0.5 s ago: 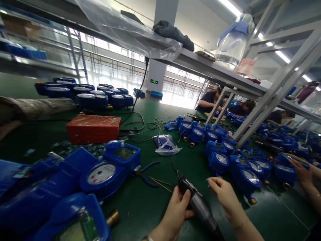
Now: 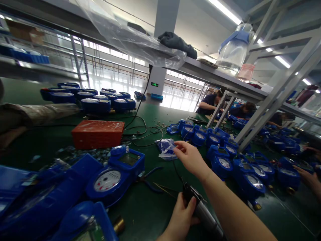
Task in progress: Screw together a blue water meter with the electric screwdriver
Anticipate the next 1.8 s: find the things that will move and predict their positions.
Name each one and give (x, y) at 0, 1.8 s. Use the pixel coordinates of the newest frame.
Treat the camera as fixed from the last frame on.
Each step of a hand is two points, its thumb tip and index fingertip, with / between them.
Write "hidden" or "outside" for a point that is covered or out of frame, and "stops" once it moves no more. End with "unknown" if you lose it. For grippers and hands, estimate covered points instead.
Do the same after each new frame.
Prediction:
silver and black electric screwdriver: (203, 213) outside
left hand: (195, 196)/(194, 194) (218, 153)/(212, 154)
right hand: (176, 151)/(176, 146) outside

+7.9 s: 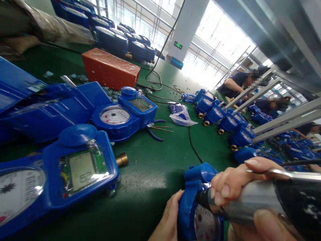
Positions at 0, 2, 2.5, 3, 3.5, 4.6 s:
silver and black electric screwdriver: (266, 202) (277, 205) (275, 206) (274, 203) (307, 237) (281, 216)
blue water meter: (201, 204) (204, 204) (204, 205) (204, 206) (208, 207) (207, 208)
right hand: (276, 221)/(259, 170) (282, 218)/(270, 175) (285, 201)/(265, 177) (268, 199)/(262, 161) unknown

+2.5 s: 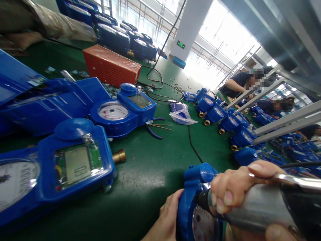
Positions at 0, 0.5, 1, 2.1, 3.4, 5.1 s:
silver and black electric screwdriver: (271, 208) (270, 204) outside (277, 219) (273, 220) hidden
blue water meter: (200, 205) (200, 206) (204, 207) (203, 208) (203, 209) (207, 207)
right hand: (282, 202)/(262, 177) (264, 200)/(259, 160) unknown

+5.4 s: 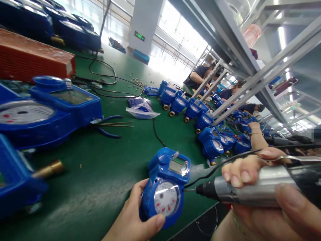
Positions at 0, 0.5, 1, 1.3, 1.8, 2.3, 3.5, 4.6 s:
silver and black electric screwdriver: (273, 185) (230, 177) (226, 175) (223, 179) (219, 171) (224, 176) stops
right hand: (289, 195)/(271, 160) (224, 185)/(222, 160) (225, 183)/(221, 161) (222, 186)/(221, 163) (222, 184)/(216, 160) (229, 178)/(219, 164) (222, 186)/(218, 161) (223, 185)/(218, 161)

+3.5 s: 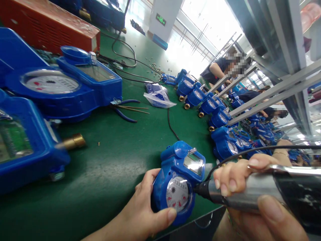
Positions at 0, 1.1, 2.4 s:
silver and black electric screwdriver: (266, 189) (267, 191) outside
left hand: (175, 208)/(165, 173) (175, 208)/(165, 173) (167, 203)/(164, 172)
right hand: (271, 203)/(260, 170) (272, 203)/(260, 170) outside

